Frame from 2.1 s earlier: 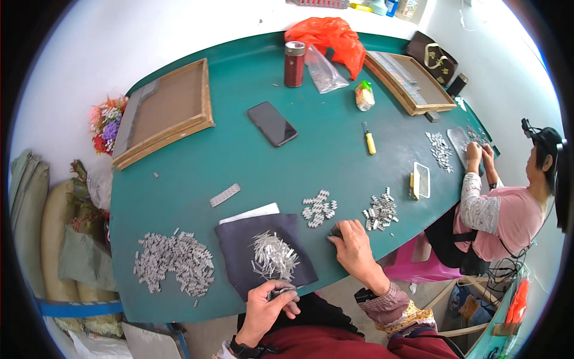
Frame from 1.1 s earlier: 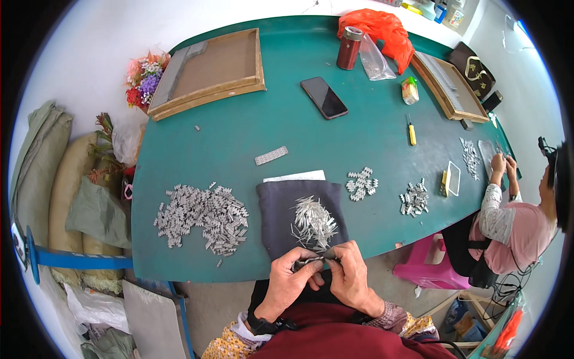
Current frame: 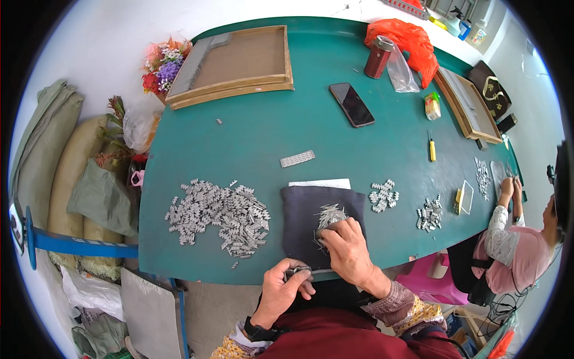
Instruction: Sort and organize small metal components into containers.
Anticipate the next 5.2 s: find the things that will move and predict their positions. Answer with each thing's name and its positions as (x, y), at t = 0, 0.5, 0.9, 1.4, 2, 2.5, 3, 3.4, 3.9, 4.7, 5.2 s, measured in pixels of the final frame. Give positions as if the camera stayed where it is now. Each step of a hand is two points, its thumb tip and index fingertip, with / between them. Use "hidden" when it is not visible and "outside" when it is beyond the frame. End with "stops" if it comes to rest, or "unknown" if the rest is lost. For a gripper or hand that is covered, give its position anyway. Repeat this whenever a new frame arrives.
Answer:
assembled metal link strip: (299, 270) (295, 270) (295, 270) (297, 271) (298, 269) (294, 264) (311, 241) (305, 185) (301, 163) stops
small dark block tool: hidden hidden hidden hidden hidden hidden hidden (327, 180) (344, 162) hidden hidden
right hand: (329, 242)/(322, 235) (321, 238)/(318, 231) (317, 240)/(317, 237) (313, 260)/(313, 258) (312, 261)/(312, 258) (318, 271)/(307, 258) (326, 240)/(325, 233) (328, 181)/(329, 178) (343, 170)/(343, 165) (304, 294)/(294, 292) (281, 296)/(276, 294)

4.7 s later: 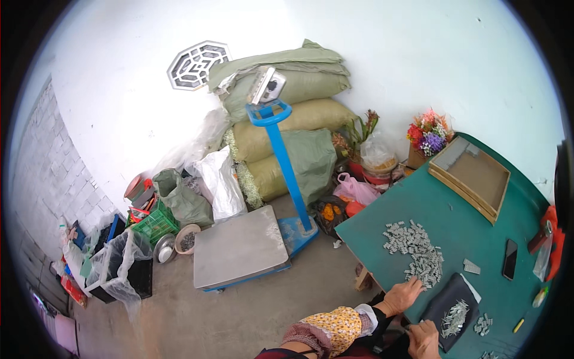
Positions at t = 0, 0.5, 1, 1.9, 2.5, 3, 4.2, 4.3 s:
left hand: (423, 288)/(418, 286) (429, 295)/(424, 292) (393, 291)/(391, 289) (233, 317)/(239, 322) (182, 349)/(185, 350) (133, 315)/(134, 316) (163, 262)/(166, 268) (163, 262)/(166, 268)
right hand: (413, 333)/(411, 327) (405, 323)/(402, 320) (369, 268)/(366, 265) (247, 250)/(247, 246) (206, 261)/(208, 258) (172, 268)/(176, 267) (176, 256)/(182, 256) (175, 254)/(180, 255)

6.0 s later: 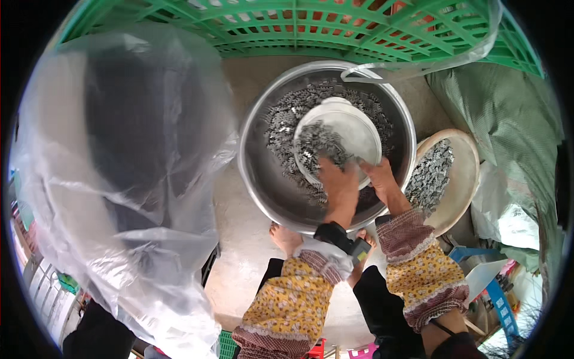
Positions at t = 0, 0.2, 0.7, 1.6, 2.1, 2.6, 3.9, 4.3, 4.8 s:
white plastic bowl: (338, 144) (342, 162) (361, 240) (411, 349) outside outside outside outside outside
batch of dark grey metal links: (319, 148) (331, 158) (344, 226) (408, 330) outside outside outside outside outside
left hand: (349, 159)/(319, 152) (345, 203)/(340, 187) (276, 325)/(276, 312) outside outside outside outside outside outside
right hand: (359, 159)/(356, 157) (363, 174)/(361, 171) (390, 249)/(388, 223) (410, 345)/(408, 336) outside outside outside outside outside

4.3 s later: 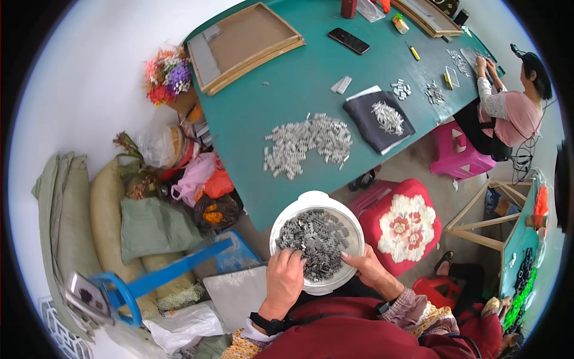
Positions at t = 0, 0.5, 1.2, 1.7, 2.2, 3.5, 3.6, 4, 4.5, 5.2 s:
white plastic bowl: (317, 242) (325, 196) (320, 205) (339, 211) (350, 214) (355, 223) (356, 222) (353, 219) (347, 217) (341, 210)
batch of dark grey metal links: (313, 244) (321, 198) (315, 204) (334, 211) (346, 214) (352, 223) (352, 223) (348, 220) (343, 218) (336, 211)
pile of light grey metal links: (288, 149) (288, 149) (288, 149) (288, 149) (291, 147) (279, 154) (276, 158) (277, 159) (277, 149) (267, 133)
left hand: (302, 261)/(300, 253) (297, 201)/(297, 197) (295, 198)/(298, 189) (282, 166)/(282, 160) (283, 163)/(284, 151) (300, 187)/(293, 168) (304, 196)/(300, 175) (292, 199)/(292, 187) (281, 178)/(278, 166) (266, 150)/(268, 140)
right hand: (343, 254)/(337, 247) (349, 209)/(343, 203) (338, 219)/(337, 211) (358, 225)/(358, 215) (368, 228)/(371, 217) (373, 235)/(375, 225) (373, 236)/(376, 225) (371, 231)/(373, 220) (366, 227)/(370, 217) (360, 218)/(364, 209)

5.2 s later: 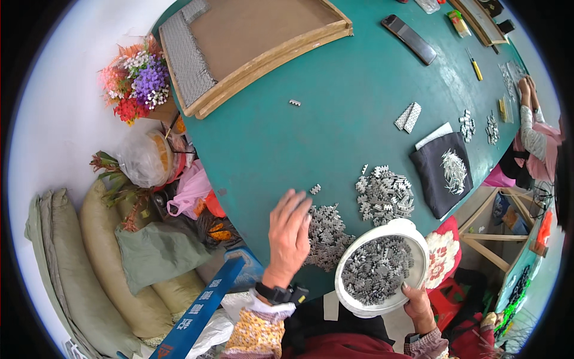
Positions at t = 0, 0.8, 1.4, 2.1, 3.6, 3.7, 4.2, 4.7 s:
white plastic bowl: (382, 268) (382, 257) (369, 246) (355, 249) (343, 251) (345, 251) (359, 254) (371, 256)
batch of dark grey metal links: (377, 269) (377, 258) (364, 248) (341, 239) (323, 237) (323, 236) (333, 241) (347, 244)
pile of light grey metal links: (326, 237) (311, 233) (306, 215) stops
left hand: (305, 218)/(308, 203) (303, 249)/(300, 243) (302, 246)/(301, 239) (312, 242)/(308, 220) (325, 254)/(304, 217) (311, 244)/(299, 216) (291, 235)/(286, 212) (279, 237)/(275, 216)
right hand: (403, 285)/(405, 265) (405, 273)/(406, 254) (395, 265)/(394, 245) (376, 264)/(372, 257) (349, 278)/(363, 262) (349, 279)/(363, 265) (371, 279)/(377, 261) (390, 278)/(389, 264)

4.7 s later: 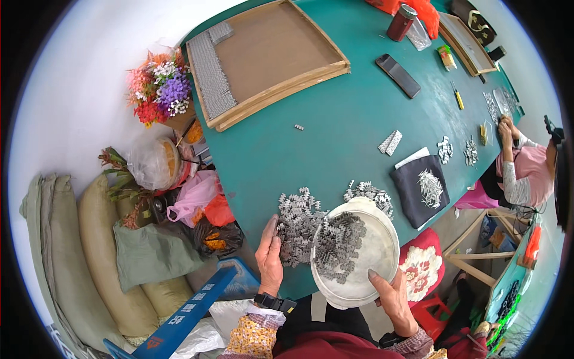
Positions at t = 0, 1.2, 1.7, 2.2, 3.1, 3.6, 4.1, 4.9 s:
white plastic bowl: (355, 254) (350, 246) (341, 219) (356, 201) (312, 350) (305, 357) outside outside
batch of dark grey metal links: (335, 246) (325, 239) (312, 227) (309, 225) (309, 225) (309, 225) hidden hidden
left hand: (277, 237)/(274, 219) (289, 237)/(287, 220) (293, 236)/(290, 218) (290, 250)/(282, 233) (326, 349)/(324, 341) outside outside/(372, 358) outside
right hand: (372, 272)/(371, 263) (366, 271)/(371, 255) (362, 252)/(369, 232) (383, 229)/(387, 212) (338, 346)/(336, 341) (318, 356)/(316, 349) outside outside

